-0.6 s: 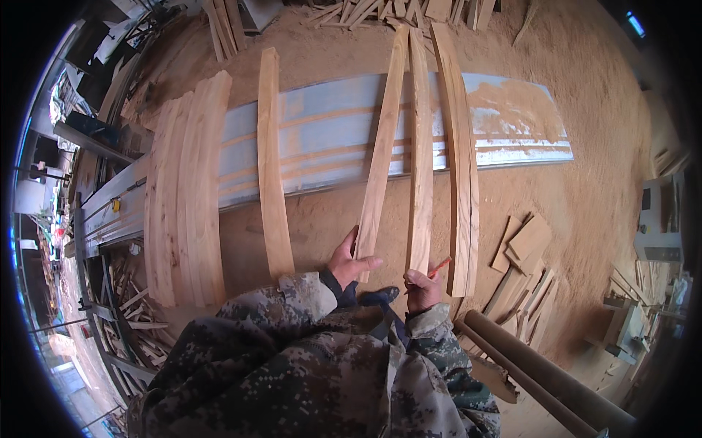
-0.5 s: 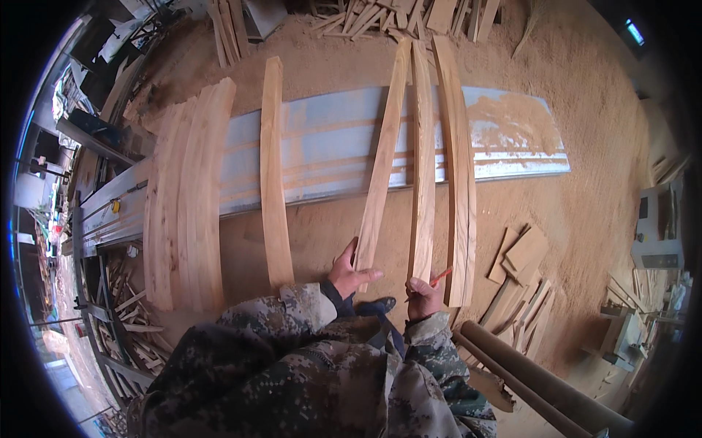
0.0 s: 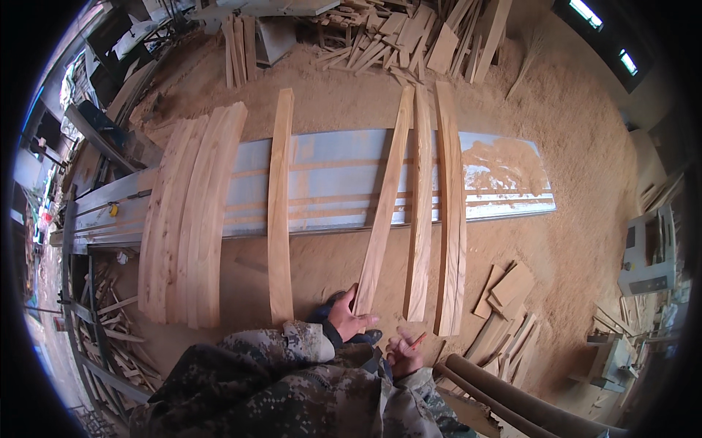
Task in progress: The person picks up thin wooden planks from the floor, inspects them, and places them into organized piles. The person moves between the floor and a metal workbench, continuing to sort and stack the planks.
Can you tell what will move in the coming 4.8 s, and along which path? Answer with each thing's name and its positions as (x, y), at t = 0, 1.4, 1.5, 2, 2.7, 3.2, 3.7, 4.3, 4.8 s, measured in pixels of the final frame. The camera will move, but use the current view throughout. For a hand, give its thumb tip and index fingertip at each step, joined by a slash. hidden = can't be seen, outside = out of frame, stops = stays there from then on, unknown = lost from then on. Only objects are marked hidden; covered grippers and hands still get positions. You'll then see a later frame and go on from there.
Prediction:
light wooden plank: (387, 197) (391, 233) (386, 231) (403, 204) (417, 183) (424, 201) (427, 190) (427, 190) hidden
red pencil: (417, 341) (395, 336) (394, 335) hidden hidden (360, 419) outside hidden hidden
left hand: (376, 318)/(365, 284) (374, 324)/(380, 307) (376, 317)/(381, 302) (392, 288)/(376, 259) (414, 266)/(405, 245) (407, 233)/(409, 235) (398, 371)/(394, 357) outside/(385, 434) outside
right hand: (402, 341)/(400, 328) (376, 344)/(375, 337) (366, 345)/(369, 333) (380, 334)/(381, 333) (374, 363)/(371, 362) (354, 412)/(347, 407) outside outside outside

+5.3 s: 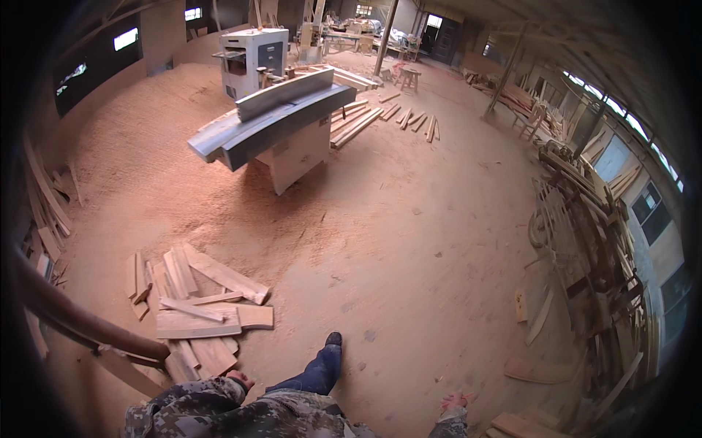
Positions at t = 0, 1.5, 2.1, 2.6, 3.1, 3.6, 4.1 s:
left hand: (252, 382)/(247, 385) (376, 136)/(376, 139) (386, 131)/(382, 134) (381, 115)/(378, 117) (397, 105)/(393, 108) (410, 101)/(407, 103) (415, 103)/(414, 103)
right hand: (456, 388)/(445, 398) (442, 175)/(440, 177) (433, 108)/(431, 110) (431, 115)/(433, 118) (430, 111)/(430, 112) (439, 114)/(439, 116) (442, 109)/(442, 112)

